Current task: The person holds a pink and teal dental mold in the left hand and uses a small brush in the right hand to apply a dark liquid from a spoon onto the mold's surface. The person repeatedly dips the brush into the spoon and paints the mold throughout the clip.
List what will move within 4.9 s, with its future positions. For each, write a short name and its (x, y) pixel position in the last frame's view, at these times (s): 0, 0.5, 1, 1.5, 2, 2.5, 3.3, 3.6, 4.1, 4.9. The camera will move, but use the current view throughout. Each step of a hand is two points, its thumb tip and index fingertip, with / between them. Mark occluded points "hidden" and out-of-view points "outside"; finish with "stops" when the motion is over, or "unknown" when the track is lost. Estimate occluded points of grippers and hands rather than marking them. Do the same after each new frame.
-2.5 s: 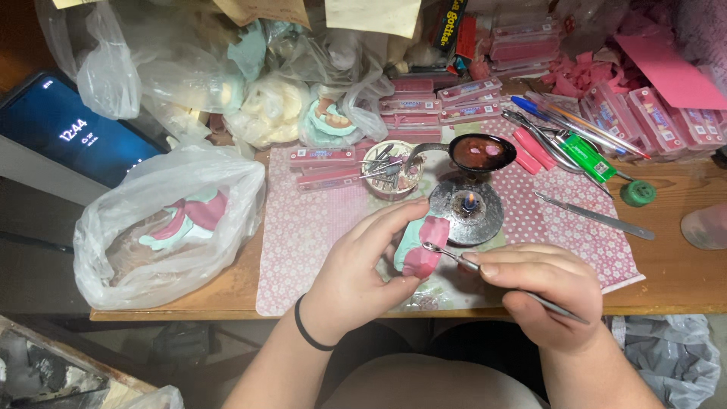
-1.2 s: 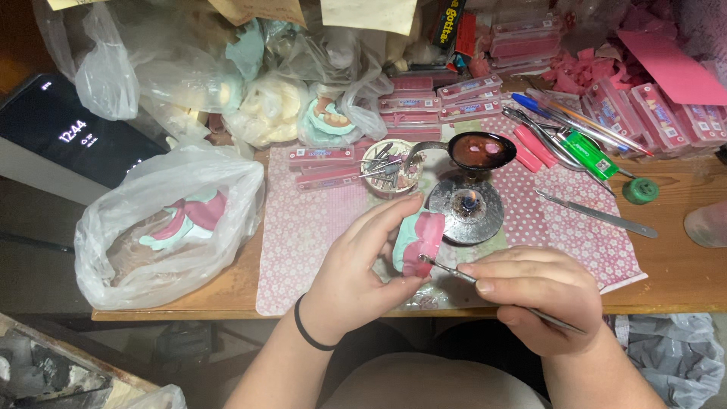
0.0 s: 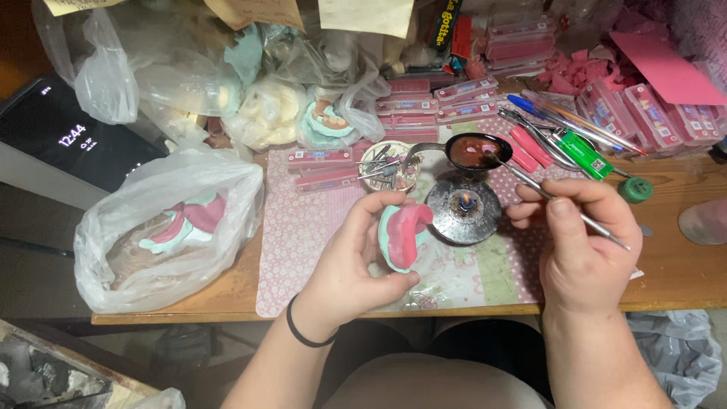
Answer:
pink and teal dental mold: (402, 235) (409, 240) (411, 247) (409, 244) (403, 240) (397, 237) (416, 234) stops
thin metal brush-like wax tool: (559, 202) (545, 197) (499, 258) (511, 253) (464, 259) (544, 232) (553, 197) (546, 219) (506, 257) (502, 247)
left hand: (416, 278)/(403, 204) (405, 278)/(413, 207) (398, 287)/(417, 215) (399, 286)/(415, 211) (427, 270)/(407, 190) (397, 267)/(403, 193) (412, 264)/(418, 193) (412, 267)/(419, 194) stops
right hand: (556, 198)/(550, 189) (546, 186)/(531, 180) (505, 273)/(488, 256) (515, 290)/(485, 264) (455, 301)/(445, 269) (545, 223)/(521, 210) (549, 186)/(541, 182) (552, 224)/(545, 212) (513, 269)/(496, 251) (511, 257)/(494, 239)

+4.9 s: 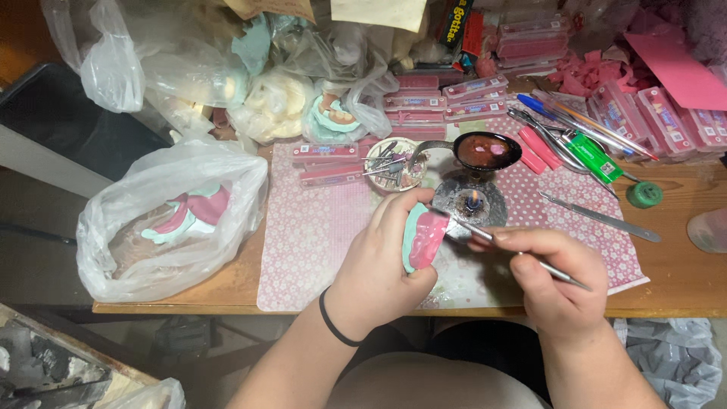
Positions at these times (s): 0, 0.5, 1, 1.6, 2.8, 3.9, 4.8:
thin metal brush-like wax tool: (509, 249) (519, 259) (522, 260) (515, 263) (550, 234) (508, 267) (505, 274)
right hand: (518, 260)/(501, 241) (530, 273)/(509, 252) (531, 273)/(513, 254) (527, 277)/(504, 255) (544, 222)/(540, 221) (510, 280)/(497, 270) (510, 286)/(495, 278)

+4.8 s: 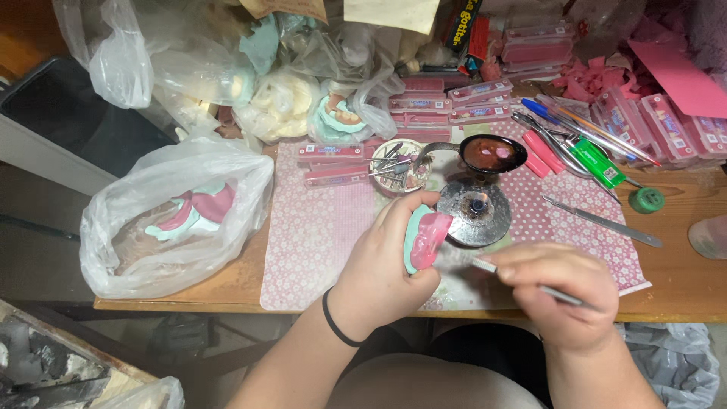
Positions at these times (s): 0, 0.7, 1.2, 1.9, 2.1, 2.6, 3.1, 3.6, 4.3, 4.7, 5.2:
thin metal brush-like wax tool: (511, 276) (521, 263) (514, 270) (567, 210) (559, 204) (507, 276) (503, 277) (555, 235) (558, 236) (572, 202) (529, 258)
left hand: (419, 270)/(433, 200) (418, 269)/(433, 199) (420, 269)/(434, 198) (421, 271)/(435, 197) (422, 269)/(432, 195) (420, 265)/(430, 198) (419, 266)/(430, 200) (424, 261)/(432, 201) (423, 252)/(430, 203) stops
right hand: (517, 288)/(501, 280) (525, 279)/(510, 258) (522, 286)/(504, 264) (560, 204)/(555, 194) (553, 195)/(546, 189) (510, 291)/(496, 275) (505, 294)/(490, 281) (559, 236)/(539, 219) (553, 225)/(545, 224) (566, 189)/(556, 185) (537, 266)/(518, 249)

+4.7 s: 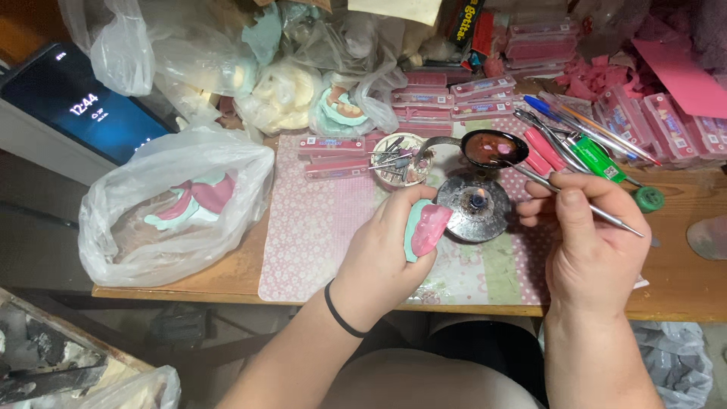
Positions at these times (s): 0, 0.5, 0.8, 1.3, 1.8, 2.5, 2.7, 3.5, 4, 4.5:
thin metal brush-like wax tool: (573, 198) (529, 252) (506, 271) (504, 278) (510, 274) (520, 255) (520, 255) (525, 252) (554, 230) (557, 232)
right hand: (567, 184)/(557, 181) (536, 260)/(517, 243) (511, 282)/(492, 267) (507, 289)/(489, 275) (518, 289)/(498, 272) (525, 264)/(510, 243) (526, 266)/(509, 245) (530, 259)/(515, 240) (548, 218)/(543, 220) (550, 218)/(542, 219)

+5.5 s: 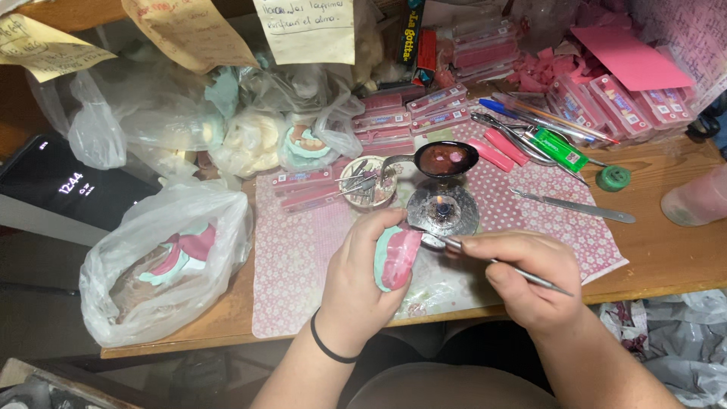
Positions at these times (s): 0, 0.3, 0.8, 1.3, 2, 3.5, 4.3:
thin metal brush-like wax tool: (491, 259) (485, 278) (483, 279) (479, 287) (502, 241) (460, 288) (475, 274)
left hand: (402, 260)/(397, 216) (405, 260)/(397, 216) (403, 264)/(398, 217) (399, 268)/(395, 213) (398, 268)/(394, 212) (388, 274)/(393, 217) (398, 256)/(393, 215)
right hand: (491, 266)/(470, 249) (487, 294)/(460, 272) (482, 293)/(459, 272) (474, 298)/(451, 281) (495, 245)/(494, 232) (460, 301)/(444, 289) (475, 284)/(462, 271)

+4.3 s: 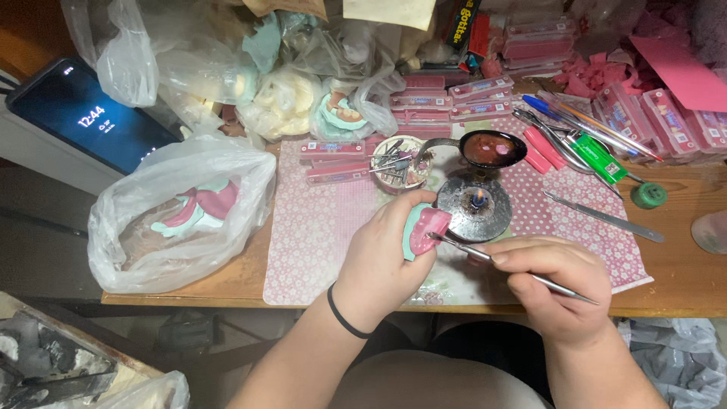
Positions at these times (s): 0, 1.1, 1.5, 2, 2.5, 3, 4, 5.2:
thin metal brush-like wax tool: (513, 268) (547, 239) (553, 230) (554, 228) (554, 228) (557, 227) (519, 274) (520, 292)
left hand: (431, 240)/(431, 198) (428, 240)/(430, 197) (426, 241)/(432, 198) (430, 239)/(434, 200) (427, 243)/(436, 199) (439, 248)/(426, 212) (434, 261)/(434, 213) (435, 254)/(427, 212)
right hand: (514, 278)/(499, 264) (544, 235)/(528, 219) (549, 215)/(535, 214) (547, 213)/(534, 212) (548, 213)/(536, 212) (554, 234)/(546, 215) (542, 285)/(509, 263) (527, 302)/(499, 277)

